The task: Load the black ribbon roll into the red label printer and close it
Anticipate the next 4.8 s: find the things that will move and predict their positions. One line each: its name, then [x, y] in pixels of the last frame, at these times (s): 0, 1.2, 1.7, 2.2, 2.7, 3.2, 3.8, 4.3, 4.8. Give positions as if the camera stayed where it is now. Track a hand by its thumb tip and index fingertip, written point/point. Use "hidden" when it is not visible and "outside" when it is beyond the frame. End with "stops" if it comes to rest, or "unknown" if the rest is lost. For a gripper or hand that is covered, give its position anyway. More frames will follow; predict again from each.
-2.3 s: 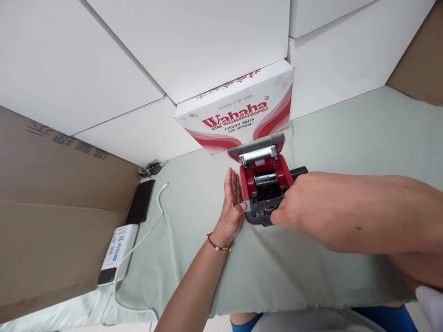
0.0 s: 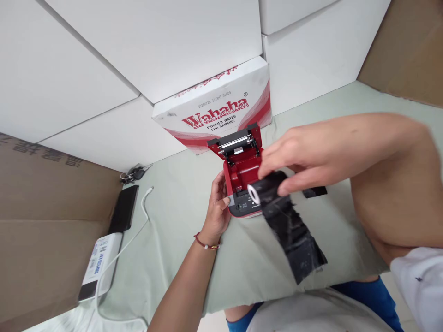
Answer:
black ribbon roll: [267, 188] [249, 176] [249, 176] [252, 180] [252, 183] [252, 195] [249, 193] [249, 184] [249, 176]
left hand: [229, 196]/[227, 170] [230, 196]/[227, 171] [226, 203]/[209, 175] [243, 208]/[254, 207] [247, 206]/[257, 206] [249, 219]/[255, 204] [231, 198]/[223, 179] [233, 195]/[203, 156] [234, 196]/[217, 163]
right hand: [279, 190]/[274, 189] [242, 135]/[234, 129] [265, 161]/[260, 166] [269, 165]/[261, 167] [270, 165]/[261, 171] [275, 181]/[279, 192] [276, 183]/[278, 190] unknown

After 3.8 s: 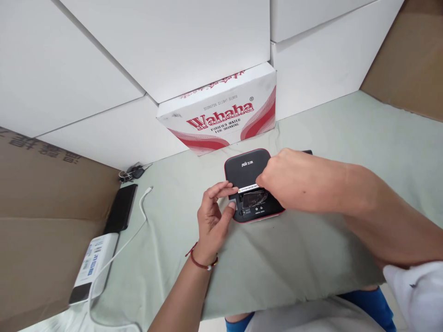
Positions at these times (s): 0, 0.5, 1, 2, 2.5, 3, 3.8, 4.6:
black ribbon roll: [306, 153] [306, 153] [306, 153] [306, 153] [300, 172] [296, 187] [254, 181] [255, 191]
black ribbon roll: [253, 198] [253, 190] [253, 181] [280, 153] [290, 216] stops
left hand: [235, 202]/[227, 183] [237, 200]/[208, 159] [238, 201]/[220, 166] [234, 201]/[227, 169] [233, 199]/[227, 169] [233, 200]/[226, 169] [233, 200]/[226, 169] [227, 202]/[213, 171]

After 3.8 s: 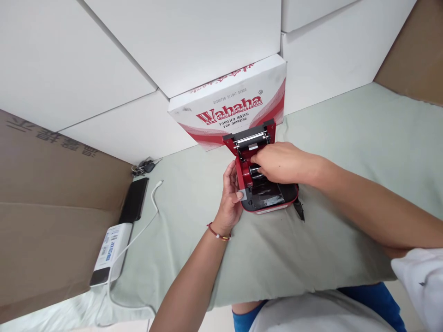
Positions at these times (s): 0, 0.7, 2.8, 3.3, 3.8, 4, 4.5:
black ribbon roll: [262, 173] [264, 183] [266, 171] [252, 176] [332, 177] [332, 183] [332, 183]
black ribbon roll: [298, 208] [298, 208] [298, 208] [298, 208] [298, 208] [298, 208] [297, 153]
left hand: [242, 192]/[234, 162] [236, 193]/[221, 164] [244, 191]/[233, 160] stops
right hand: [264, 170]/[258, 170] [270, 152]/[268, 157] [262, 168]/[259, 174] [265, 175]/[259, 174] [325, 163]/[321, 163] [297, 176]/[287, 161] [298, 160]/[291, 154]

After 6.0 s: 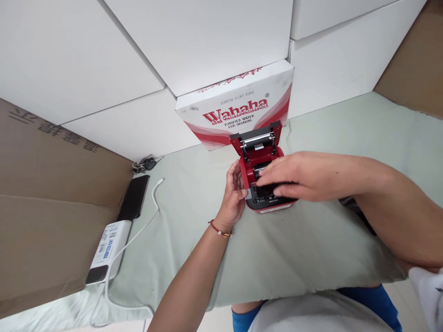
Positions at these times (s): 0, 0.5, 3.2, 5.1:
black ribbon roll: [264, 172] [267, 171] [265, 175] [309, 204]
left hand: [249, 189]/[241, 160] [269, 207]/[276, 194] [250, 190]/[240, 165] [249, 194]/[240, 164]
right hand: [273, 188]/[262, 191] [281, 191]/[272, 192] [262, 172]/[259, 171] unknown

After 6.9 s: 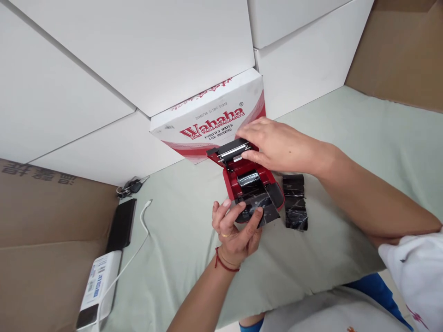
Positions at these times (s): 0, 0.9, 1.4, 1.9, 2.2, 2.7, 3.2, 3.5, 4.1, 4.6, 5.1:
black ribbon roll: [249, 180] [254, 204] [253, 196] [253, 182] [250, 181] [256, 182] [300, 158] [292, 148] stops
black ribbon roll: [293, 183] [293, 183] [293, 183] [293, 183] [293, 183] [293, 183] [293, 183] [295, 185] [294, 160] [251, 182] [248, 181]
left hand: [254, 222]/[265, 213] [229, 204]/[227, 191] [234, 201]/[207, 172] [234, 202]/[220, 175] [234, 202]/[223, 175] [234, 201]/[222, 175] [233, 201]/[222, 175] [233, 202]/[222, 176] [234, 202]/[223, 175] [234, 201]/[223, 175] [251, 219]/[251, 200]

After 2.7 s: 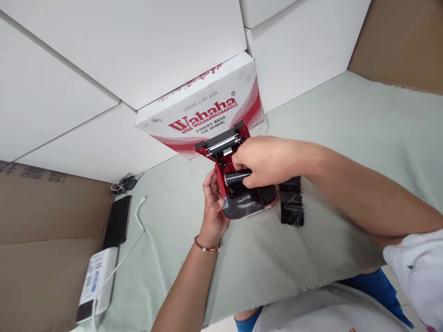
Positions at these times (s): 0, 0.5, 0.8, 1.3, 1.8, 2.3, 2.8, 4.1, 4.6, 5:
black ribbon roll: [239, 178] [295, 151] [285, 139] stops
black ribbon roll: [290, 187] [290, 187] [293, 180] hidden [239, 180] [223, 183] [225, 184] [239, 209] [228, 190] [222, 179]
left hand: [226, 198]/[215, 170] [225, 197]/[215, 171] [225, 198]/[214, 171] [225, 198]/[215, 171] [225, 197]/[215, 171] [243, 216]/[243, 196] [241, 216]/[254, 210] [225, 204]/[210, 177] [226, 198]/[206, 169] [227, 199]/[208, 171]
right hand: [250, 177]/[247, 175] [294, 150]/[287, 145] [286, 180]/[285, 175] [277, 155]/[269, 154] [243, 171]/[240, 175] [225, 155]/[226, 165] [220, 106]/[224, 126] [276, 197]/[275, 206] unknown

